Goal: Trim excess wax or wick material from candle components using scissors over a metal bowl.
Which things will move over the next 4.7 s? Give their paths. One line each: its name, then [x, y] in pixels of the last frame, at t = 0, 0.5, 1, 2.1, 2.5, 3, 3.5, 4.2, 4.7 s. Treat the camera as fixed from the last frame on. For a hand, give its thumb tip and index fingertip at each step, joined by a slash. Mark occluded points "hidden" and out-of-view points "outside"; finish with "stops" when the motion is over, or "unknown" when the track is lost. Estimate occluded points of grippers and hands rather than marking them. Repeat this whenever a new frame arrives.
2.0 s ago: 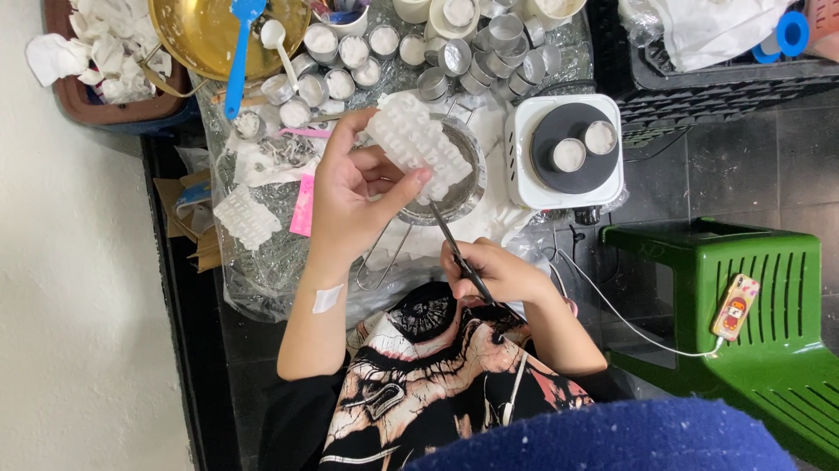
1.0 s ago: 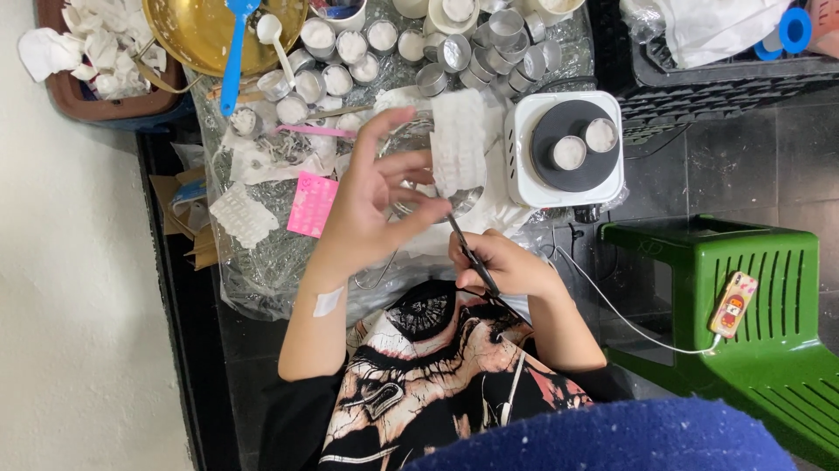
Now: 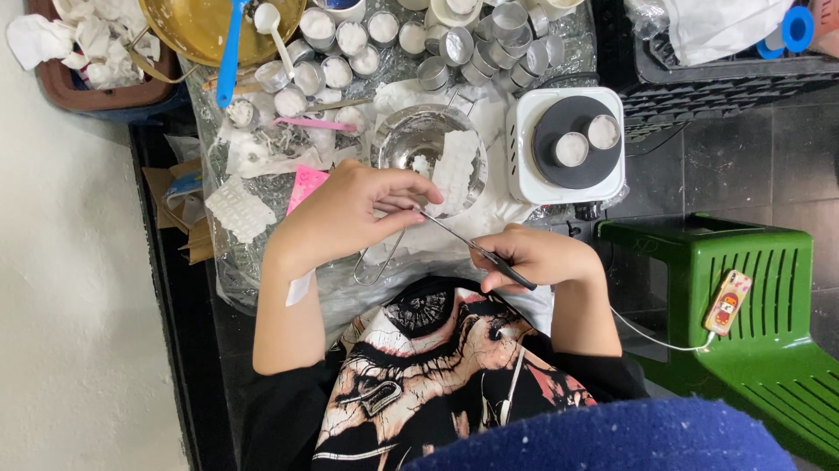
black-handled scissors: [477, 249] [508, 232] [516, 151] [527, 152] [532, 153] [545, 157] [457, 226] stops
white textured wax sheet: [454, 170] [429, 128] [456, 141] [451, 152] [437, 154] [423, 164] [402, 155] [399, 161] [399, 166]
left hand: [424, 218]/[436, 195] [412, 183]/[418, 164] [433, 199]/[435, 168] [337, 161]/[307, 138] [432, 190]/[424, 174] [417, 177]/[402, 143] [400, 170]/[399, 145] [406, 170]/[393, 148] [423, 180]/[396, 150]
right hand: [483, 289]/[497, 276] [506, 252]/[494, 239] [456, 168]/[486, 164] [466, 173]/[489, 169] [464, 177]/[490, 170] [492, 174]/[502, 168] [450, 270]/[451, 248] [449, 270]/[458, 254] [456, 276]/[456, 256]

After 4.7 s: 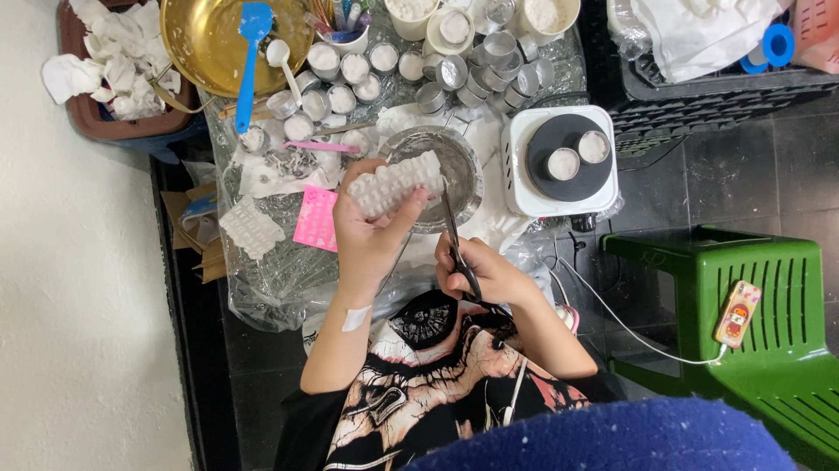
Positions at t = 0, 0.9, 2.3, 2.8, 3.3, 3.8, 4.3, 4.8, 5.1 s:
black-handled scissors: [454, 241] [460, 253] [467, 256] [469, 257] [472, 261] [472, 260] [472, 262] [473, 253] [528, 202]
white textured wax sheet: [396, 183] [399, 166] [433, 166] [444, 177] [457, 190] [462, 190] [465, 192] [425, 148] [415, 144]
left hand: [419, 196]/[393, 168] [413, 195]/[406, 176] [421, 194]/[409, 155] [426, 196]/[421, 162] [434, 203]/[443, 168] [439, 201]/[434, 165] [441, 204]/[424, 186] [409, 169]/[389, 142] [415, 180]/[406, 158]
right hand: [453, 286]/[454, 267] [459, 296]/[463, 277] [463, 299]/[473, 276] [462, 298]/[476, 278] [479, 303]/[482, 287] [481, 302]/[487, 288] [476, 303]/[483, 286] [476, 293]/[478, 277] [470, 225]/[497, 215]

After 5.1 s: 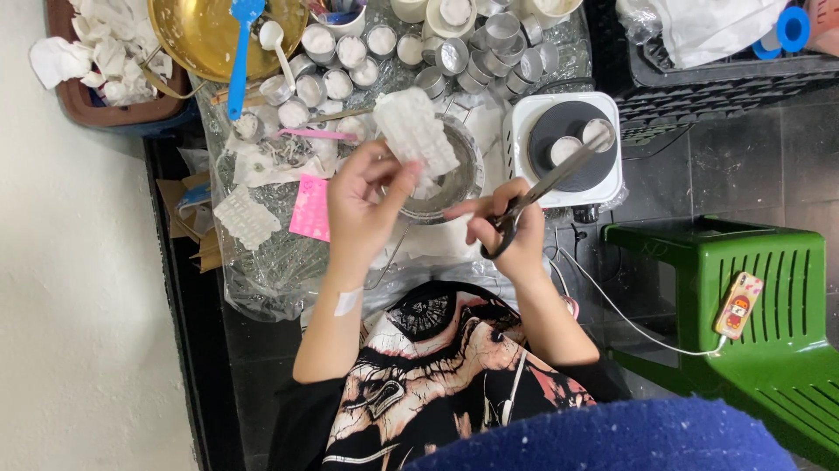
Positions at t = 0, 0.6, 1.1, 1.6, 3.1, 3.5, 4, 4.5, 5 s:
black-handled scissors: [532, 195] [524, 197] [525, 199] [529, 181] [451, 260] [452, 260] [456, 260] [458, 260] [467, 261]
white textured wax sheet: [416, 133] [410, 170] [406, 180] [325, 181] [318, 189] stops
small white wax piece: hidden [442, 193] [444, 194] [452, 189] [418, 197] [421, 198] [425, 202] [426, 201] [408, 193]
left hand: [416, 172]/[407, 148] [418, 188]/[402, 162] [419, 192]/[397, 164] [336, 187]/[301, 166] [411, 210]/[395, 192] [418, 212]/[406, 197] [418, 214]/[410, 197] [420, 215]/[414, 198] [398, 201]/[397, 178]
right hand: [472, 218]/[500, 208] [445, 202]/[489, 197] [444, 202]/[490, 192] [462, 188]/[500, 180] [444, 307]/[447, 281] [446, 305]/[450, 281] [451, 305]/[456, 279] [451, 304]/[458, 278] [458, 304]/[472, 275]

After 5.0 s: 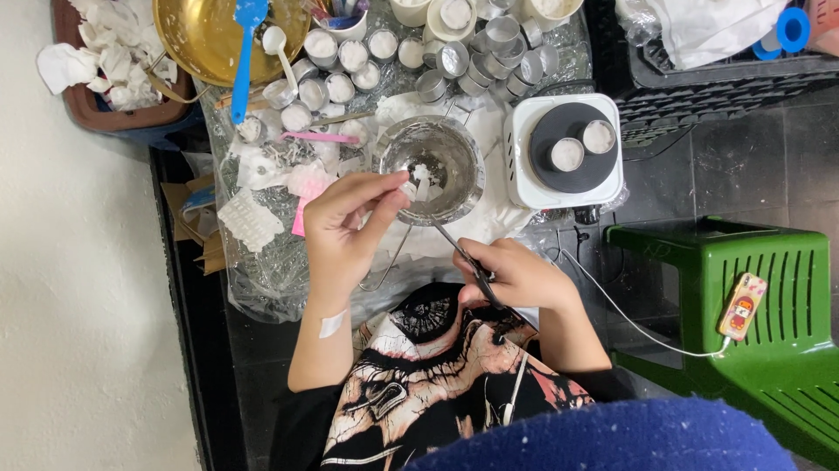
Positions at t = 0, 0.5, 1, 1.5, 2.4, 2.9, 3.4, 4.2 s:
black-handled scissors: [467, 258] [468, 255] [467, 255] [467, 255] [536, 198] [530, 192] [529, 179] [457, 223]
small white wax piece: [408, 190] [418, 196] [419, 196] [419, 197] [445, 198] [445, 194] [444, 195] [423, 180]
left hand: [397, 198]/[396, 175] [409, 202]/[413, 179] [409, 201]/[413, 180] [410, 203]/[414, 181] [432, 203]/[435, 188] [437, 204]/[437, 188] [436, 205]/[435, 189] [416, 190]/[413, 176]
right hand: [458, 301]/[472, 272] [456, 293]/[475, 267] [457, 294]/[474, 268] [455, 292]/[471, 267] [450, 208]/[502, 196] [449, 204]/[497, 190] [451, 200]/[494, 181] [440, 257]/[437, 224]

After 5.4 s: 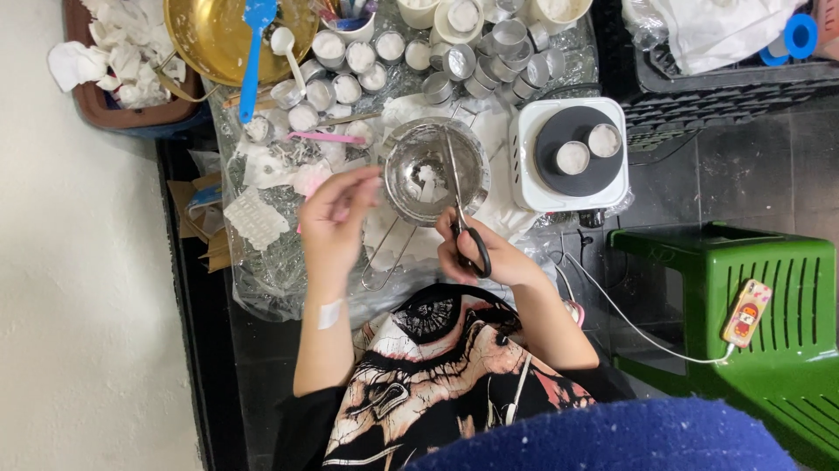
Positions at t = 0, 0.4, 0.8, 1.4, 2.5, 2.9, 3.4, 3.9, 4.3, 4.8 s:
black-handled scissors: [460, 213] [469, 206] [470, 202] [481, 199] [474, 209] [475, 207] [474, 209] [476, 210] [466, 249] [473, 246]
white textured wax sheet: [311, 178] [311, 178] [311, 178] [311, 178] [311, 178] [311, 178] [341, 208] [344, 218] [408, 219] [432, 191]
left hand: [375, 186]/[376, 171] [240, 139]/[237, 136] [259, 143]/[253, 138] [427, 250]/[410, 252] [433, 197]/[419, 197] [332, 199]/[318, 162] [350, 218]/[333, 184] [346, 222]/[335, 181] [397, 215]/[400, 187] [420, 197]/[424, 176]
right hand: [468, 237]/[450, 242] [468, 221]/[456, 231] [471, 219]/[459, 229] [481, 210]/[468, 228] [473, 222]/[460, 233] [480, 222]/[463, 236] [484, 226]/[461, 238] [487, 226]/[466, 239] [463, 289]/[453, 266] [475, 287]/[471, 271]

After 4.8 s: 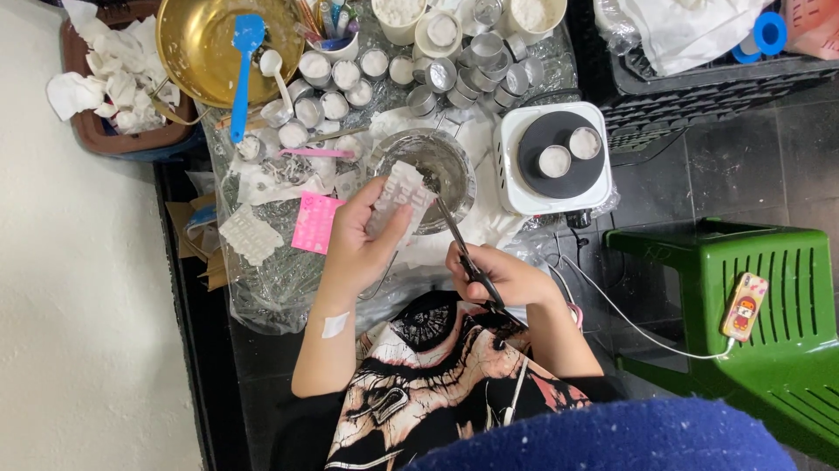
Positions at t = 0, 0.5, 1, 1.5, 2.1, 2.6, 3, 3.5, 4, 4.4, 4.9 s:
white textured wax sheet: [401, 200] [391, 199] [389, 200] [390, 192] [387, 190] [388, 186] [399, 173] [404, 180] [425, 189] [428, 187] [431, 182]
left hand: [410, 208]/[413, 187] [405, 212]/[402, 179] [405, 216]/[405, 186] [409, 211]/[401, 166] [398, 206]/[394, 173] [402, 197]/[387, 151] [410, 186]/[390, 151] [420, 198]/[406, 155] [432, 200]/[411, 200] [436, 198]/[400, 206] [438, 196]/[412, 205]
right hand: [467, 294]/[464, 278] [469, 296]/[464, 281] [469, 296]/[466, 282] [471, 294]/[476, 281] [470, 301]/[476, 287] [471, 303]/[474, 286] [472, 295]/[473, 281] stops

